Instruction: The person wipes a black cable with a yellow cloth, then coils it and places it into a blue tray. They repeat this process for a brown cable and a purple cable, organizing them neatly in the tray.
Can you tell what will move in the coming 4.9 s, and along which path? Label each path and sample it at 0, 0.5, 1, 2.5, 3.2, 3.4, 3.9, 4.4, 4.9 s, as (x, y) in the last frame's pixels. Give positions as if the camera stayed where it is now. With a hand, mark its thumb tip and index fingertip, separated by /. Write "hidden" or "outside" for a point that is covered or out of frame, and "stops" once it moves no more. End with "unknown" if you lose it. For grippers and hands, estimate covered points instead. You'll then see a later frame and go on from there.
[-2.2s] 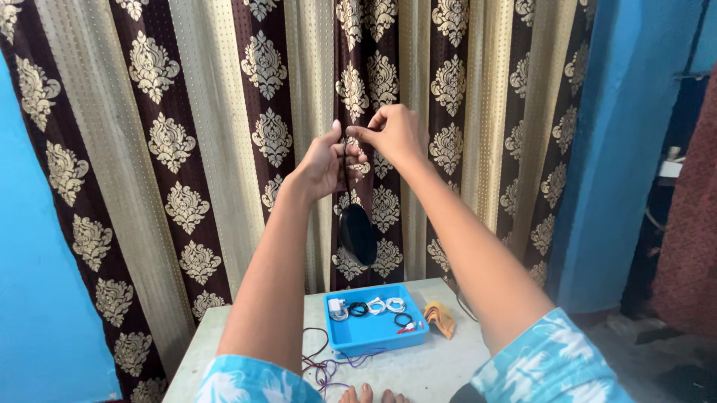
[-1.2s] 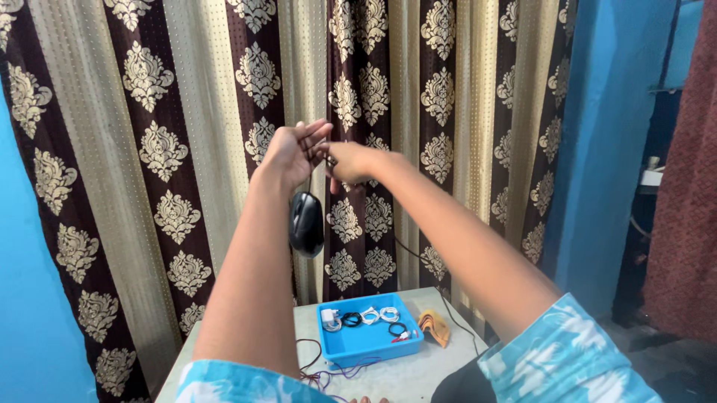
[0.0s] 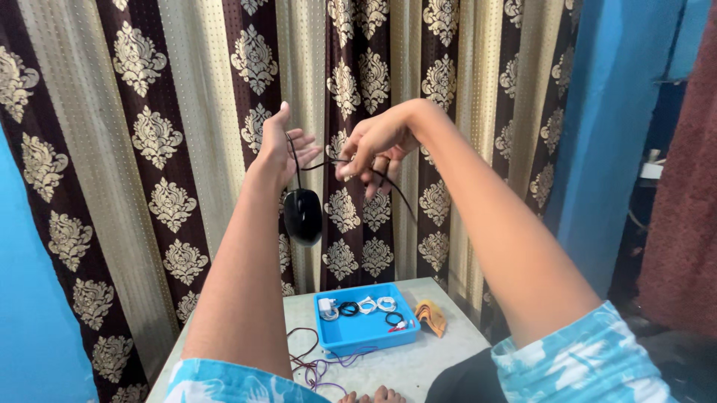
black wired mouse with cable: (303, 216) (328, 224) (322, 230) (317, 223) (331, 231) (312, 230) (309, 228) (295, 228) (291, 225)
left hand: (282, 104)/(302, 132) (295, 96)/(336, 129) (299, 104)/(345, 132) (305, 108)/(316, 132) (320, 122)/(343, 128) (312, 129)/(334, 133) (288, 119)/(320, 124) (289, 130)/(305, 135) (289, 116)/(318, 138)
right hand: (350, 174)/(346, 178) (329, 112)/(335, 104) (338, 118)/(340, 116) (339, 163)/(345, 171) (335, 111)/(357, 112) (323, 122)/(332, 119) (319, 190)/(310, 172) (315, 208)/(321, 202) (316, 131)/(312, 146)

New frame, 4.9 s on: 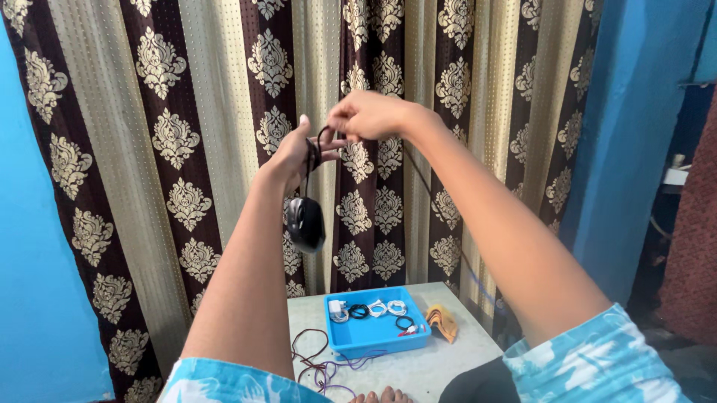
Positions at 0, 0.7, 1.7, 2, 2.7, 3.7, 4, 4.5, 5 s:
black wired mouse with cable: (304, 224) (316, 225) (293, 226) (310, 225) (337, 236) (303, 221) (306, 223) (309, 234) (320, 230)
left hand: (303, 114)/(331, 137) (324, 131)/(342, 138) (293, 135)/(306, 140) (308, 135)/(324, 145) (327, 135)/(348, 140) (302, 118)/(314, 128) (300, 127)/(309, 138) (308, 131)/(332, 141) (315, 129)/(336, 134)
right hand: (330, 130)/(326, 145) (342, 138)/(337, 133) (315, 171)/(326, 179) (325, 133)/(322, 150) (341, 123)/(357, 122) (315, 192)/(315, 185) (321, 185)/(330, 184) (323, 126)/(344, 117) (333, 123)/(354, 133)

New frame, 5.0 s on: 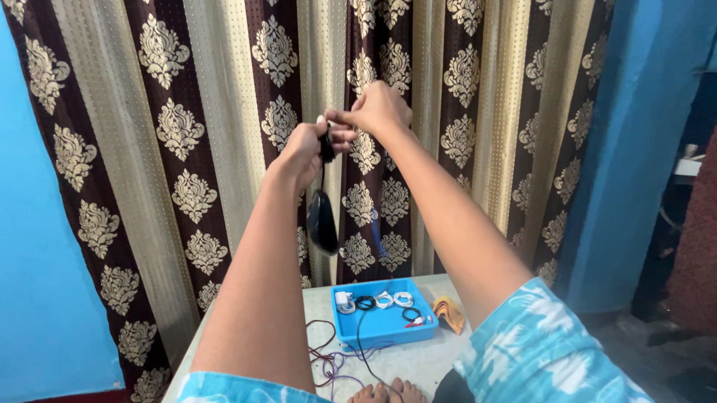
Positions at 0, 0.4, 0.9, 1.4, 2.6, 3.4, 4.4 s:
black wired mouse with cable: (323, 222) (328, 222) (301, 223) (292, 222) (322, 226) (306, 217) (340, 227)
left hand: (317, 118)/(340, 123) (303, 111)/(332, 121) (297, 115)/(315, 128) (299, 115)/(320, 139) (319, 123)/(343, 131) (304, 120)/(326, 127) (328, 118)/(352, 129)
right hand: (336, 112)/(358, 122) (322, 139)/(320, 151) (305, 184)/(312, 193) (322, 154)/(321, 168) (334, 127)/(329, 134) (323, 175)/(316, 183) (338, 113)/(357, 116)

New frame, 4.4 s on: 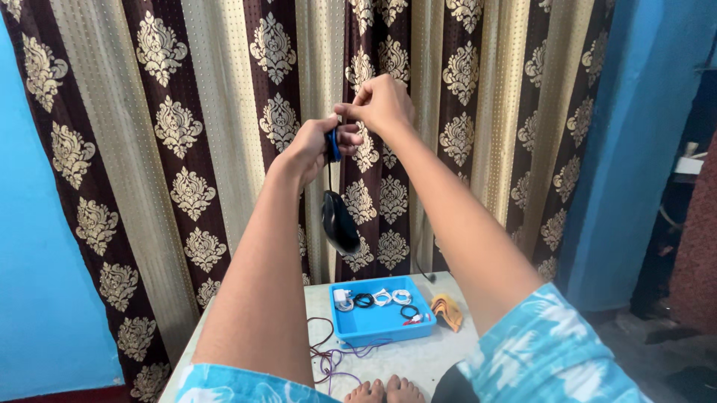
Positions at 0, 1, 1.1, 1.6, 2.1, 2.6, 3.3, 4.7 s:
black wired mouse with cable: (339, 223) (308, 214) (311, 215) (305, 218) (313, 221) (347, 222) (336, 214) (321, 221)
left hand: (328, 114)/(352, 125) (308, 109)/(325, 118) (308, 111)/(325, 122) (309, 115)/(324, 134) (322, 111)/(343, 135) (339, 113)/(356, 125) (321, 106)/(347, 117) (315, 110)/(337, 121)
right hand: (338, 109)/(358, 112) (313, 183)/(317, 188) (317, 183)/(316, 177) (326, 154)/(337, 148) (336, 97)/(352, 113) (334, 107)/(361, 106) (345, 136)/(346, 150) (317, 102)/(332, 123)

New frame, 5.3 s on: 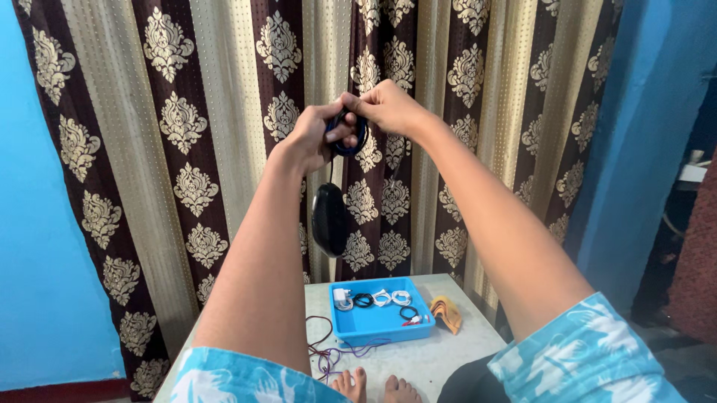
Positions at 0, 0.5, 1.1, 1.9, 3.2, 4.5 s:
black wired mouse with cable: (329, 219) (339, 214) (344, 218) (333, 213) (318, 212) (337, 213)
left hand: (334, 101)/(346, 115) (332, 104)/(342, 123) (336, 104)/(347, 126) (326, 100)/(339, 125) (327, 111)/(336, 134) (335, 107)/(348, 124)
right hand: (342, 101)/(365, 129) (335, 104)/(344, 117) (371, 115)/(364, 106) (350, 122)/(350, 93) (360, 115)/(359, 126) (366, 129)/(361, 106)

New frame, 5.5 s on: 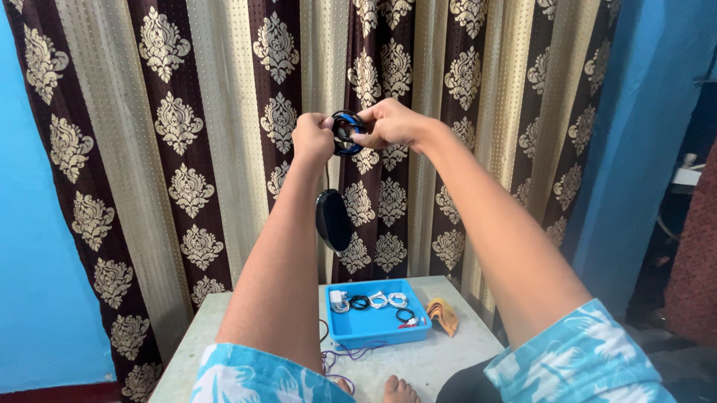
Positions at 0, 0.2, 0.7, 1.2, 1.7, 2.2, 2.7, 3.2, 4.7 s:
black wired mouse with cable: (333, 219) (325, 225) (342, 227) (335, 230) (352, 229) (341, 221) (340, 231) (321, 207) (366, 146)
left hand: (329, 121)/(331, 126) (326, 121)/(327, 122) (339, 134)/(334, 125) (341, 127)/(343, 128) (340, 120)/(350, 120) (348, 123)/(351, 125) (340, 123)/(347, 129) (324, 102)/(323, 108) (354, 119)/(359, 130)
right hand: (357, 143)/(348, 137) (350, 142)/(345, 136) (365, 130)/(355, 111) (366, 125)/(365, 105) (380, 112)/(376, 97) (369, 135)/(365, 124) (360, 133)/(360, 110) (331, 192)/(353, 167) (355, 84)/(369, 100)

